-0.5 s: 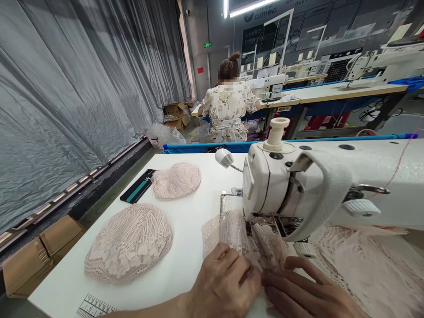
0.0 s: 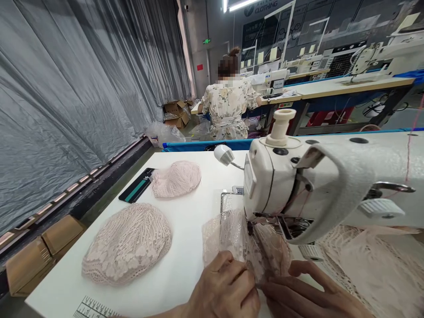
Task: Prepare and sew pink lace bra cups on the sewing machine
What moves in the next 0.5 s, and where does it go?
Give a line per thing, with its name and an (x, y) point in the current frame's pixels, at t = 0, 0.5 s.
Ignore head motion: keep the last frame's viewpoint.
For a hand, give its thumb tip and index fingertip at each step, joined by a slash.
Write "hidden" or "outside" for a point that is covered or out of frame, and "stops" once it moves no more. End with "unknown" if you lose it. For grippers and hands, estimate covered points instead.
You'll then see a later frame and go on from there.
pink lace bra cup piece with sheer lining: (245, 247) (242, 235)
left hand: (254, 278)/(253, 293) (252, 260)/(253, 259)

